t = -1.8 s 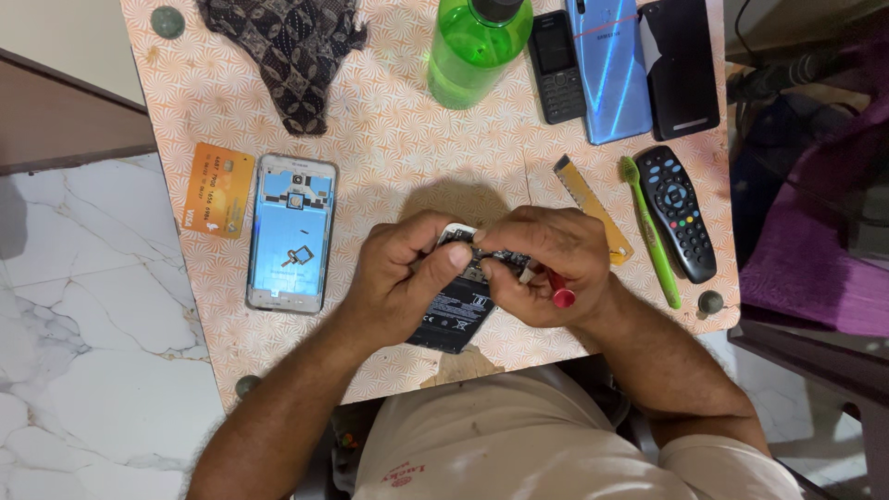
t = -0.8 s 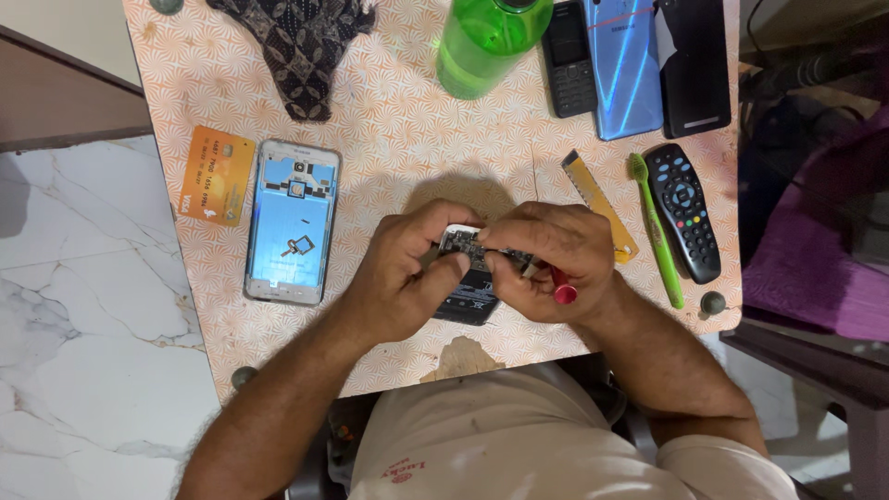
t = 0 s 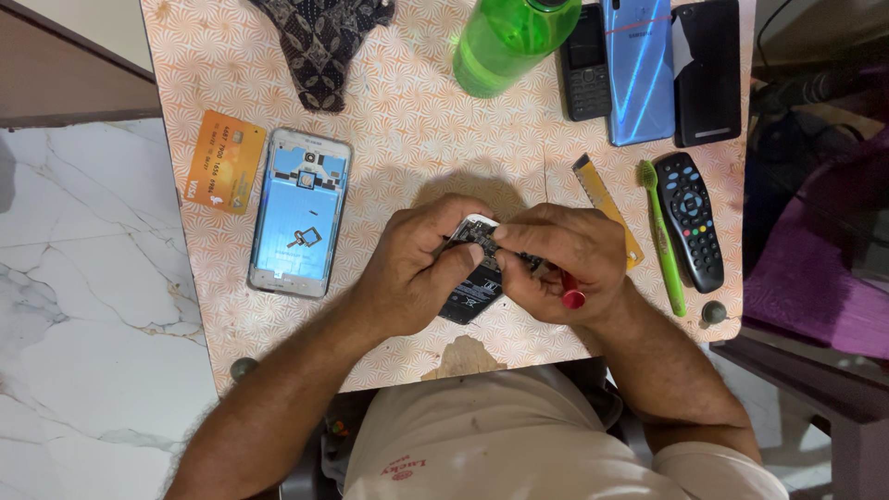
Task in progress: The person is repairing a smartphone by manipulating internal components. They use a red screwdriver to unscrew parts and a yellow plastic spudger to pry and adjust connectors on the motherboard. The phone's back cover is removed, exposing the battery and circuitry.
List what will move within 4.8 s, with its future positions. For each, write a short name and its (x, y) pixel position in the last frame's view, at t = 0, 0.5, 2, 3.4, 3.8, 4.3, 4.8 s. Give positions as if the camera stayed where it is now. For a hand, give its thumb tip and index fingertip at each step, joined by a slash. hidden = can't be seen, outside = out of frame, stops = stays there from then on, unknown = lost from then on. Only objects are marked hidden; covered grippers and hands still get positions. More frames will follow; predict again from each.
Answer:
red screwdriver: (568, 286) (563, 284) (543, 300) (572, 235) (564, 243) (571, 234) (583, 229)
left hand: (472, 251)/(489, 225) (468, 249)/(484, 222) (474, 242)/(479, 229) (475, 261)/(483, 243) (472, 261)/(484, 244) (472, 258)/(483, 240) (474, 248)/(496, 216)
right hand: (499, 249)/(503, 231) (499, 246)/(499, 228) (494, 254)/(490, 236) (507, 250)/(511, 247) (503, 249)/(509, 244) (509, 246)/(508, 242) (529, 232)/(514, 229)

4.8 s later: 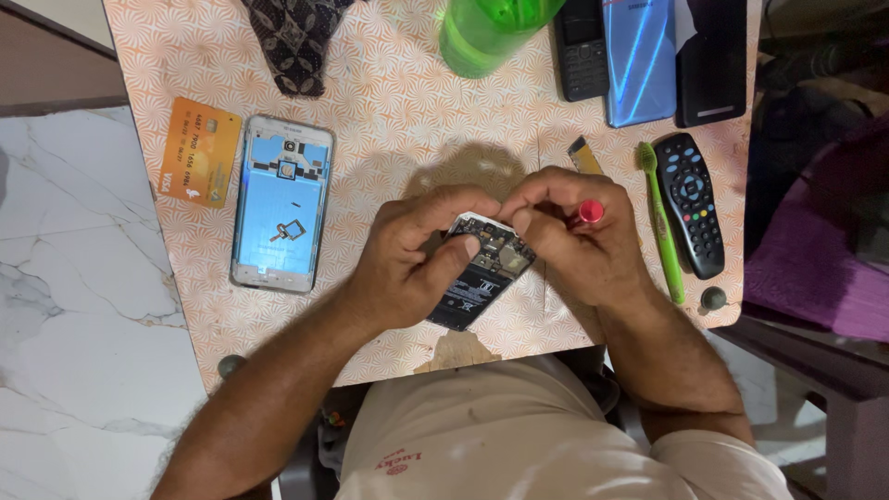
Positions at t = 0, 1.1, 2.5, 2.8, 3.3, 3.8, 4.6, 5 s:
opened smartphone with exposed black battery: (479, 272) (476, 255) (490, 248) (492, 248) (495, 243) stops
red screwdriver: (581, 217) (571, 232) (586, 279) (586, 278) (590, 273) (600, 263) stops
left hand: (468, 238)/(490, 205) (454, 223)/(456, 205) (475, 254)/(468, 230) (476, 255)/(468, 235) (478, 248)/(470, 232) (483, 253)/(463, 203) (485, 252)/(478, 223) (488, 249)/(479, 222)
right hand: (524, 221)/(509, 218) (500, 250)/(506, 238) (499, 243)/(513, 219) (497, 241)/(515, 217) (495, 239)/(517, 216) (504, 254)/(520, 224) stops

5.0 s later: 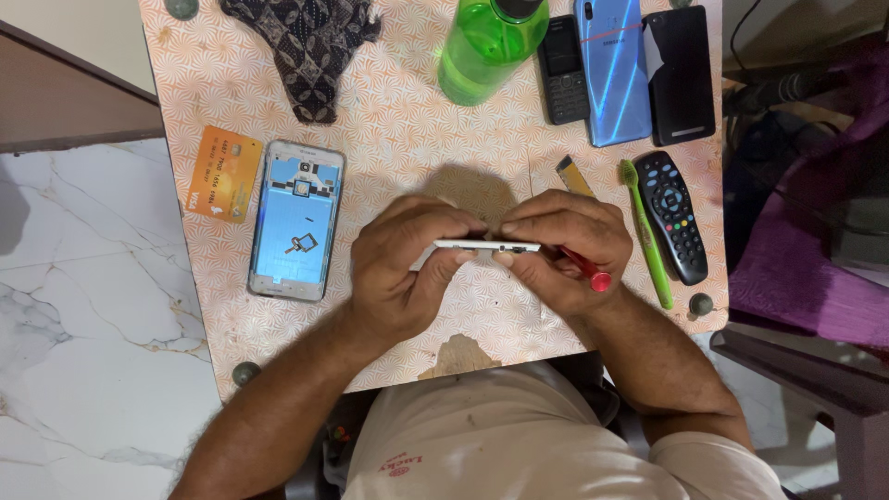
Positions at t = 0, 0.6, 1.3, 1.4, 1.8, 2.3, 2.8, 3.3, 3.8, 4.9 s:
opened smartphone with exposed black battery: (488, 246) (471, 258) (479, 252) (480, 253) (478, 252) (477, 255) (473, 258) (471, 259) (471, 259) (476, 267)
red screwdriver: (583, 265) (575, 256) (581, 199) (582, 199) (583, 203) (582, 211) (579, 218) (578, 221) (576, 222) (576, 231)
left hand: (476, 251)/(467, 227) (456, 238)/(452, 219) (435, 230)/(451, 190) (436, 231)/(452, 191) (432, 228)/(449, 189) (429, 230)/(451, 196) (427, 234)/(449, 200) (425, 239)/(449, 203) (426, 239)/(449, 205) (459, 245)/(437, 213)
right hand: (495, 257)/(508, 228) (517, 244)/(507, 229) (517, 214)/(503, 191) (519, 213)/(507, 192) (518, 217)/(514, 194) (515, 230)/(522, 207) (514, 236)/(511, 213) (512, 238)/(509, 215) (511, 238)/(511, 218) (515, 245)/(508, 222)

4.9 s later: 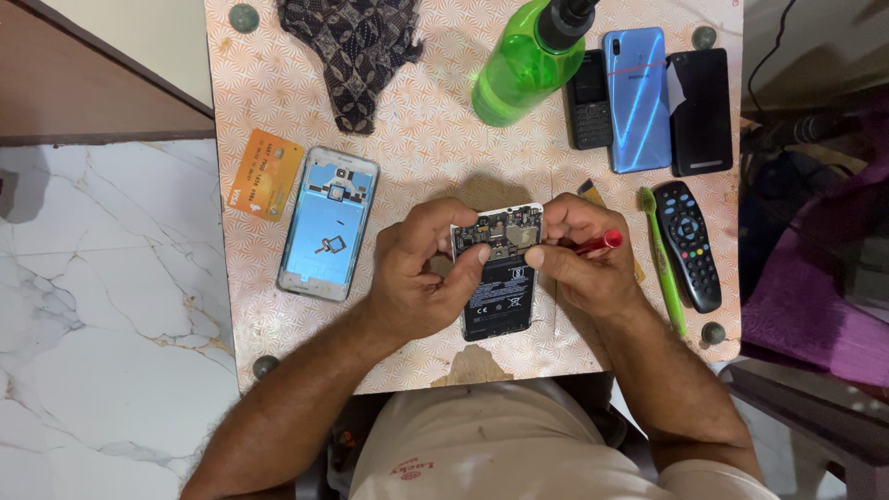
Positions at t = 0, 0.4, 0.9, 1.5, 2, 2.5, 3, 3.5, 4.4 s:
opened smartphone with exposed black battery: (499, 271) (495, 274) (495, 276) (498, 279) (499, 288) stops
red screwdriver: (596, 244) (593, 245) (591, 247) (591, 249) (565, 240) (554, 232) (558, 231) (560, 247) (565, 238)
left hand: (484, 248)/(469, 215) (481, 247)/(473, 216) (478, 251)/(476, 228) (478, 255)/(474, 238) (485, 268)/(486, 254) (486, 270)/(481, 257) (481, 262)/(472, 217) (470, 255)/(470, 212) (475, 257)/(476, 216)
right hand: (536, 254)/(531, 232) (531, 255)/(526, 234) (529, 259)/(524, 239) (529, 261)/(526, 246) (504, 252)/(504, 240) (500, 254)/(504, 245) (494, 248)/(504, 239) (496, 253)/(511, 242) (497, 258)/(507, 255)

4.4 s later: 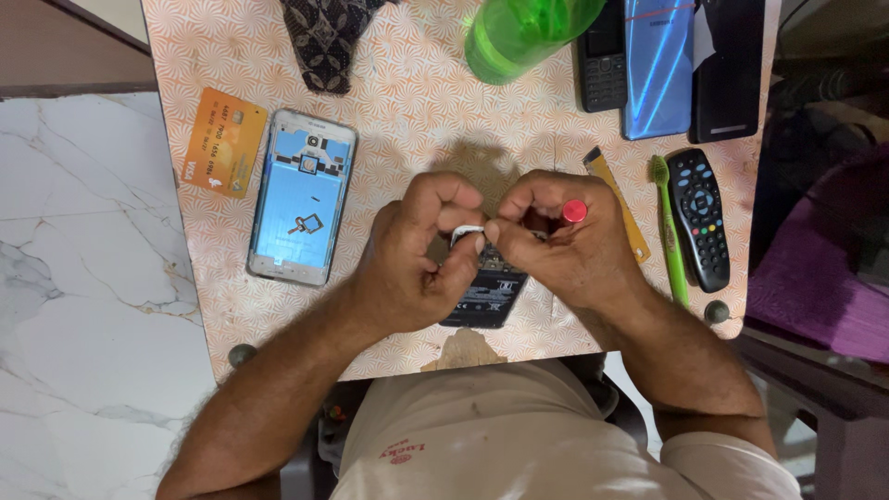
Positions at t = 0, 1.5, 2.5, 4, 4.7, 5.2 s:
opened smartphone with exposed black battery: (488, 276) (469, 316) (465, 318) stops
red screwdriver: (571, 214) (517, 261) (513, 291) (505, 298) (508, 290) (512, 284)
left hand: (467, 236)/(467, 193) (457, 299)/(440, 266) (460, 310)/(446, 272) (459, 300)/(442, 277) (452, 296)/(441, 273) (437, 308)/(438, 264)
right hand: (492, 235)/(503, 232) (478, 298)/(485, 290) (474, 309)/(484, 296) (466, 305)/(480, 295) (470, 297)/(476, 288) (471, 297)/(471, 291)

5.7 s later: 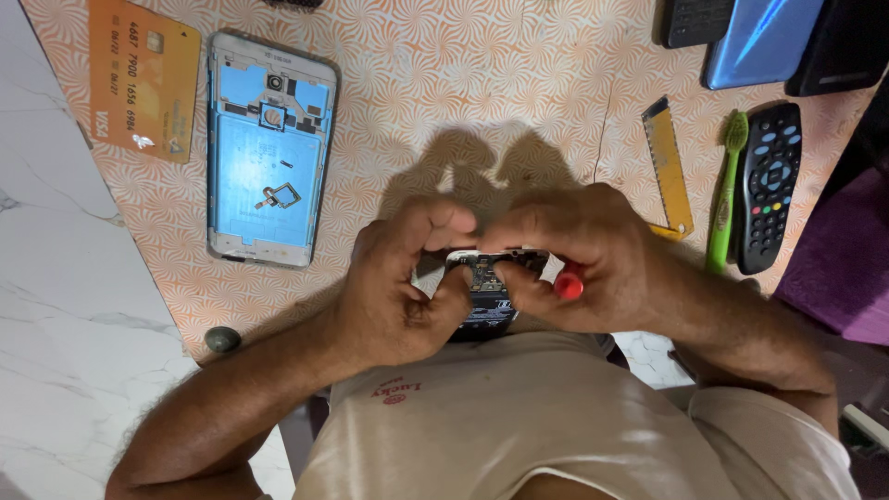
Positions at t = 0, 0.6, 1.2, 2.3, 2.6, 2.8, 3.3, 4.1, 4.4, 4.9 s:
opened smartphone with exposed black battery: (488, 292) (483, 288) (483, 289) (457, 323) (452, 293) (453, 283) (439, 287) (437, 305) (433, 306) (431, 293)
red screwdriver: (568, 282) (573, 241) (583, 251) (668, 352) (670, 351) (671, 366) (590, 437) (565, 383) (581, 371) (611, 372)
left hand: (454, 268)/(462, 216) (471, 270)/(476, 246) (470, 262)/(473, 253) (449, 315)/(459, 279) (447, 292)/(454, 260) (443, 280)/(448, 217) (432, 282)/(431, 251) (432, 304)/(428, 263) (428, 306)/(424, 260) (431, 292)/(422, 245)
right hand: (495, 272)/(480, 242) (504, 256)/(495, 230) (501, 278)/(491, 243) (709, 329)/(628, 334) (713, 333)/(641, 336) (720, 358)/(641, 349) (585, 443)/(591, 419) (557, 386)/(571, 375) (583, 379)/(598, 365) (607, 375)/(629, 364)

